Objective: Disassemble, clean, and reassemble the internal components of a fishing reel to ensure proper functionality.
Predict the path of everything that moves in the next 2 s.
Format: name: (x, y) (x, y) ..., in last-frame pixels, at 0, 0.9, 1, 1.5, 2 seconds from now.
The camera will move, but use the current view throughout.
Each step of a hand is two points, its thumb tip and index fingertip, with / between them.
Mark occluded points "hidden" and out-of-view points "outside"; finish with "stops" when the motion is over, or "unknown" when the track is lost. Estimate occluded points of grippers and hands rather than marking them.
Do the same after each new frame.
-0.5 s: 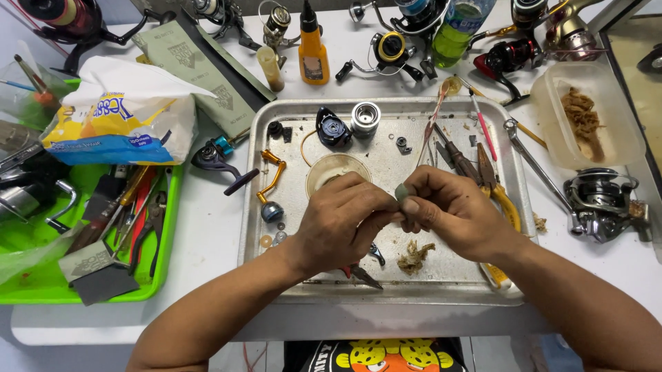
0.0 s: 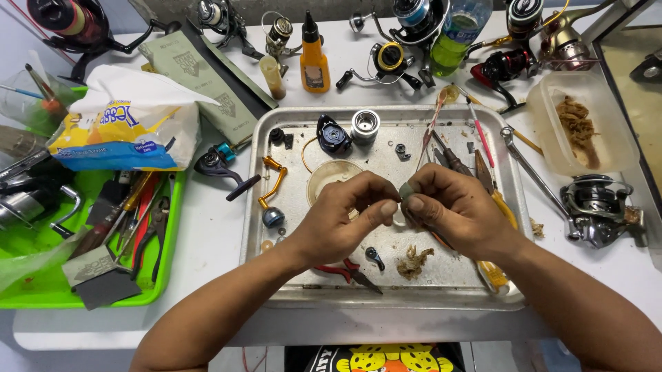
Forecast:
left hand: (397, 207)/(400, 203) (383, 197)/(385, 213) (381, 195)/(387, 214) (390, 197)/(398, 214) (384, 194)/(394, 215)

